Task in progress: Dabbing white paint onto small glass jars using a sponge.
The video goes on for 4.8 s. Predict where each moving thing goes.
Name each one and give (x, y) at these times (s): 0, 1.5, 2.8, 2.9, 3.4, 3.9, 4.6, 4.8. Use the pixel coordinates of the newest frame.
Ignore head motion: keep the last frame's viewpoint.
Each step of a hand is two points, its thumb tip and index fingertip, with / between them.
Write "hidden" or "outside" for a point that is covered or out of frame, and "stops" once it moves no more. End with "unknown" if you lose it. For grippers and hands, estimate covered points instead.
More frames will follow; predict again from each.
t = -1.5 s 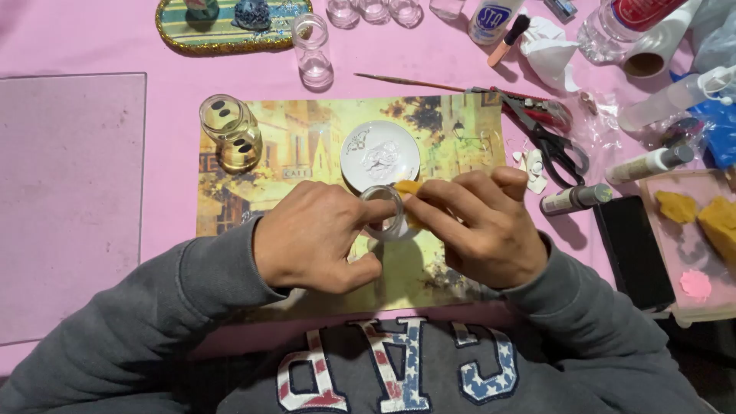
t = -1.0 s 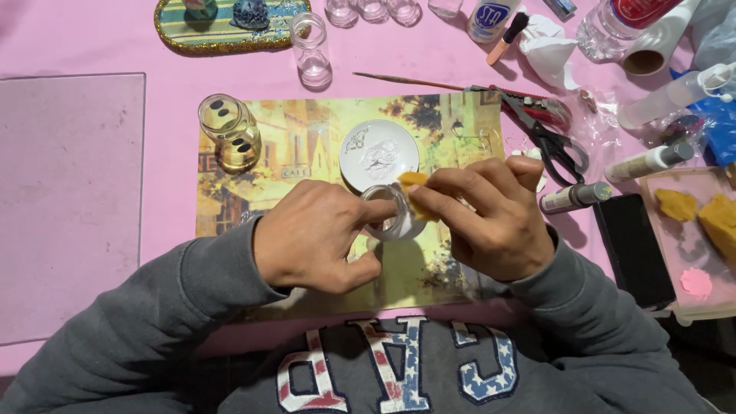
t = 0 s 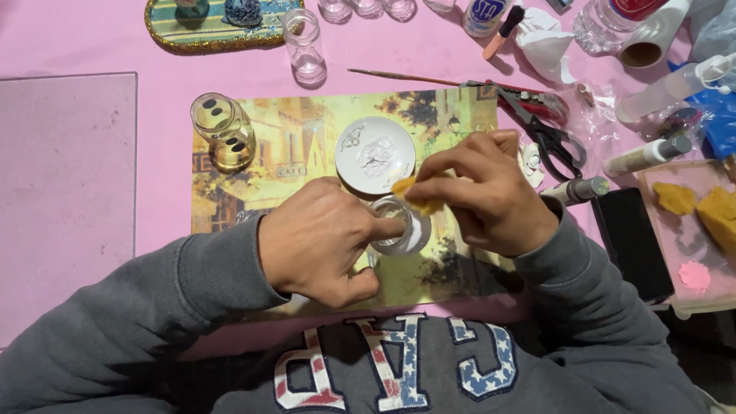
white-painted small glass jar: (401, 228) (390, 205) (406, 213) (407, 213) (409, 228) (403, 144) stops
yellow sponge piece with white paint: (415, 195) (412, 186) (419, 189) (420, 189) (436, 183) (466, 127) (438, 165) (438, 162)
left hand: (368, 273)/(371, 239) (368, 253)/(365, 221) (373, 243)/(405, 215) (374, 241)/(400, 214) (344, 234)/(404, 215) (300, 184)/(389, 133) (376, 247)/(411, 151) (390, 248)/(410, 158)
right hand: (437, 185)/(411, 193) (433, 189)/(415, 185) (440, 181)/(424, 177) (451, 186)/(422, 184) (435, 189)/(417, 178) (459, 148)/(461, 123) (475, 173)/(437, 159) (470, 171)/(431, 155)

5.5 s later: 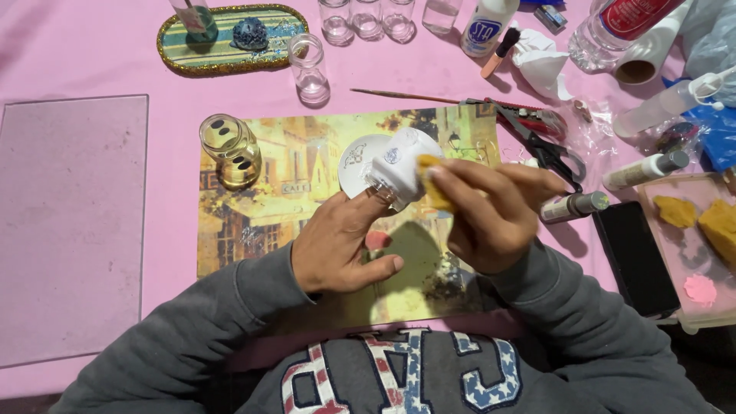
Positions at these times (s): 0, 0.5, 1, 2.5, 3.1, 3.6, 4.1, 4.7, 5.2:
white-painted small glass jar: (404, 166) (408, 168) (407, 165) (399, 156) (399, 152) (397, 153) (395, 151) (399, 153) (399, 158)
yellow sponge piece with white paint: (432, 182) (433, 185) (430, 189) (422, 193) (422, 191) (411, 173) stops
left hand: (400, 263)/(408, 180) (405, 265)/(414, 180) (383, 251)/(407, 161) (311, 199)/(385, 154) (309, 193)/(383, 147) (307, 196)/(386, 144) (308, 195)/(388, 147) (343, 222)/(391, 151) (379, 240)/(391, 160)
right hand: (459, 200)/(432, 175) (465, 198)/(431, 181) (467, 208)/(431, 193) (449, 208)/(421, 203) (445, 197)/(415, 206) (446, 187)/(401, 184) (449, 193)/(404, 191) (449, 188)/(403, 185) (452, 190)/(411, 183)

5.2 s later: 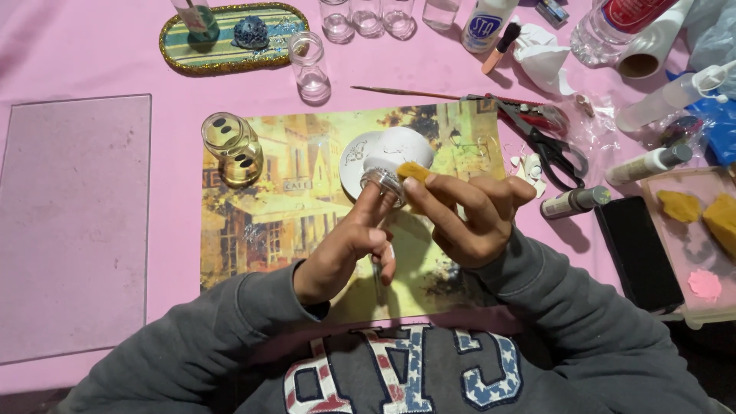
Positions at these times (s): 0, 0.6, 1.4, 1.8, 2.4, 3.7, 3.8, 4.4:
white-painted small glass jar: (399, 160) (401, 164) (400, 168) (400, 175) (414, 190) (389, 175) (397, 187) (378, 202)
yellow sponge piece with white paint: (413, 174) (412, 180) (408, 178) (408, 179) (476, 172) (459, 154) (466, 153) (489, 200)
left hand: (379, 241)/(392, 161) (400, 255)/(405, 177) (393, 262)/(409, 178) (384, 259)/(409, 188) (375, 260)/(412, 202) (380, 260)/(378, 162) (378, 263)/(382, 173) (299, 264)/(363, 190)
right hand: (452, 191)/(411, 185) (442, 193)/(405, 193) (437, 194)/(402, 190) (434, 193)/(398, 185) (489, 181)/(474, 167) (457, 166)/(463, 143) (467, 170)/(468, 154) (498, 216)/(490, 187)

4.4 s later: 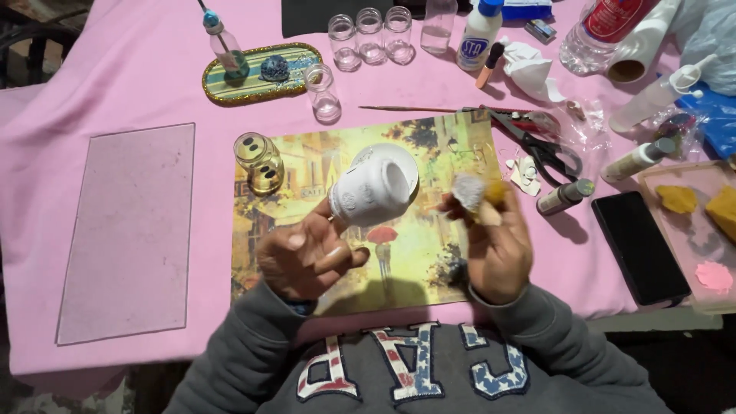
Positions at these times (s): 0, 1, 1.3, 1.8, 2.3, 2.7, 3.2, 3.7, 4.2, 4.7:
white-painted small glass jar: (371, 193) (377, 189) (372, 178) (366, 169) (367, 171) (369, 176) (371, 179) (374, 184) (377, 190) (376, 198)
yellow sponge piece with white paint: (480, 193) (422, 204) (410, 187) (411, 173) (393, 175) (407, 171) (399, 170) (406, 168) (409, 165) (396, 181)
left hand: (300, 246)/(360, 185) (322, 246)/(369, 188) (312, 223)/(365, 169) (304, 213)/(361, 161) (312, 214)/(362, 160) (325, 237)/(363, 168) (328, 237)/(365, 168) (338, 243)/(375, 179) (347, 253)/(380, 193) (320, 248)/(380, 194)
right hand: (489, 208)/(479, 180) (445, 221)/(418, 204) (438, 196)/(407, 186) (435, 178)/(404, 169) (410, 178)/(388, 166) (415, 175)/(407, 171) (406, 173)/(404, 167) (412, 175)/(408, 163) (416, 173)/(410, 160) (409, 182)/(401, 177)

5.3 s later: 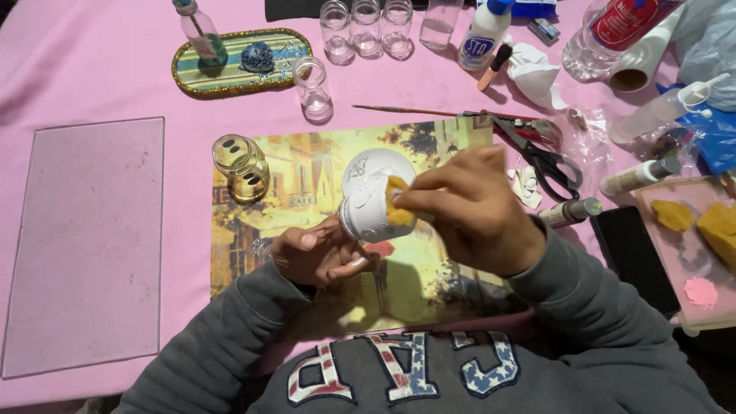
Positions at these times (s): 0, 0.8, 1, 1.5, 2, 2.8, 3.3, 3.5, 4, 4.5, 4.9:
white-painted small glass jar: (376, 208) (374, 197) (369, 197) (371, 193) (391, 198) (395, 195) (408, 199) (407, 198) (408, 201) (410, 214) (406, 223)
yellow sponge piece with white paint: (398, 202) (424, 162) (399, 184) (426, 152) (443, 158) (466, 156) (446, 249) (453, 247) (446, 229) (427, 209) (434, 203)
left hand: (319, 245)/(388, 207) (298, 227)/(380, 208) (294, 221)/(379, 203) (308, 230)/(378, 185) (381, 258)/(399, 210) (384, 274)/(384, 210) (367, 294)/(392, 214) (365, 292)/(390, 213) (369, 296)/(382, 224) (341, 269)/(366, 219) (351, 237)/(360, 224)
right hand: (420, 199)/(411, 192) (431, 164)/(422, 154) (414, 188)/(404, 183) (420, 154)/(421, 152) (448, 164)/(448, 150) (479, 164)/(469, 142) (457, 264)/(448, 259) (470, 262)/(456, 252) (468, 244)/(445, 231) (448, 210)/(430, 206) (460, 202)/(434, 196)

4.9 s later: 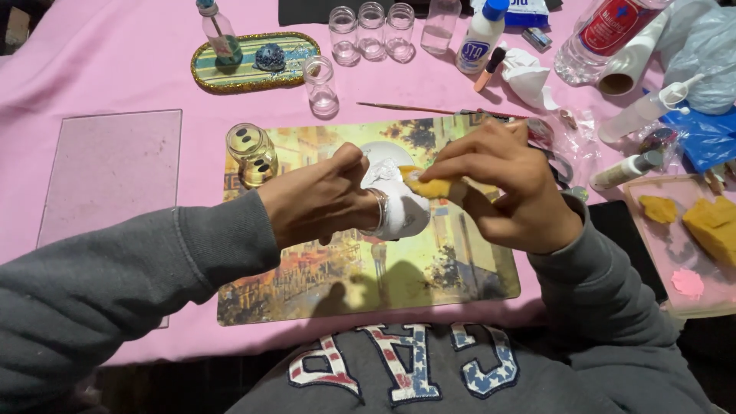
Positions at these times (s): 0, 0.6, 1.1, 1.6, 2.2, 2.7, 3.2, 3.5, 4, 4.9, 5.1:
white-painted small glass jar: (399, 212) (402, 222) (404, 220) (407, 227) (407, 222) (415, 209) (387, 159) (401, 173) (401, 180) (394, 170) (394, 169)
yellow sponge piece with white paint: (425, 184) (407, 197) (416, 188) (399, 202) (409, 175) (450, 105) (458, 182) (415, 185) (409, 182) (423, 187) (426, 190)
left hand: (344, 225)/(353, 211) (344, 234)/(378, 206) (339, 242)/(366, 209) (336, 248)/(377, 220) (343, 241)/(369, 213) (363, 306)/(400, 230) (282, 170)/(405, 154) (294, 176)/(412, 173) (301, 180)/(412, 171) (291, 180)/(402, 171) (290, 181)/(394, 175)
right hand: (451, 184)/(426, 176) (421, 188)/(402, 199) (424, 191)/(419, 183) (404, 190)/(399, 198) (424, 161)/(412, 175) (459, 105)/(447, 101) (476, 204)/(468, 179) (421, 221)/(417, 204) (424, 211)/(407, 198) (420, 197)/(416, 201) (422, 216)/(419, 207)

